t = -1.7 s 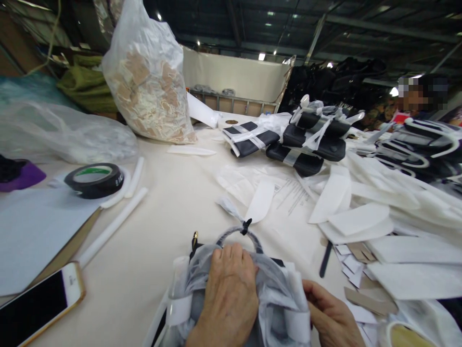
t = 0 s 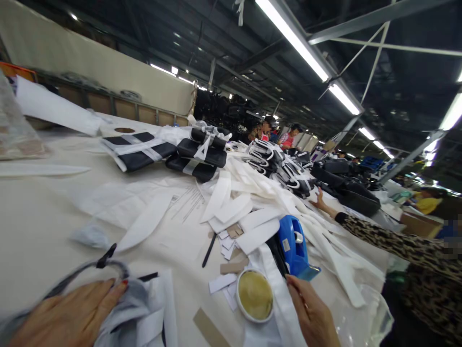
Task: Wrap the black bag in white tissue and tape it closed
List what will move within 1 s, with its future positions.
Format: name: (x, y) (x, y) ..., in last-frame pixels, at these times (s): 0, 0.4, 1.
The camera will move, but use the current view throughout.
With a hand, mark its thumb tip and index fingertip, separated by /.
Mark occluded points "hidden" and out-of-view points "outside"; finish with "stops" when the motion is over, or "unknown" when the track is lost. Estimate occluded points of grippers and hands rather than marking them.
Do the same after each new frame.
black bag with tissue-wrapped straps: hidden (87, 343) outside
right hand: (293, 285)/(287, 278) (265, 265)/(265, 270) (282, 265)/(288, 271)

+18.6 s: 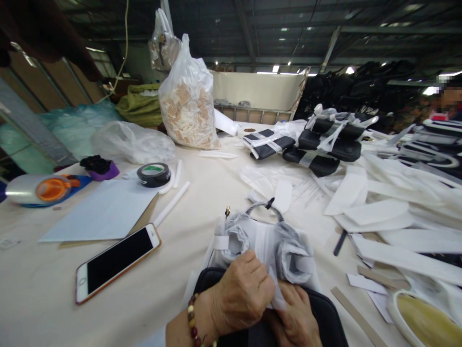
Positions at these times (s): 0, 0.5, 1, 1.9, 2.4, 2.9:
black bag with tissue-wrapped straps: (263, 294) (264, 298) (265, 303) (265, 308) (263, 305) (263, 303)
long white tissue strip: (275, 289) (265, 293) (264, 297) (263, 297) (261, 291) (262, 285)
left hand: (270, 286)/(266, 293) (267, 286)/(263, 298) (263, 285)/(261, 297) (264, 291)/(263, 310) (265, 308)/(263, 322) (270, 318)/(272, 325)
right hand: (268, 304)/(258, 291) (267, 298)/(261, 299) (263, 298)/(260, 298) (271, 287)/(262, 299) (272, 287)/(265, 296) (273, 284)/(267, 295)

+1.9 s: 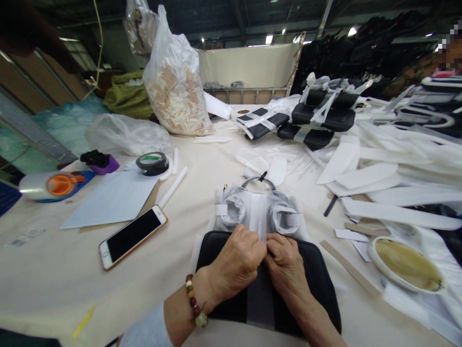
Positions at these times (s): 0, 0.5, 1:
left hand: (259, 243)/(259, 259) (261, 257)/(261, 269) (266, 265)/(268, 271)

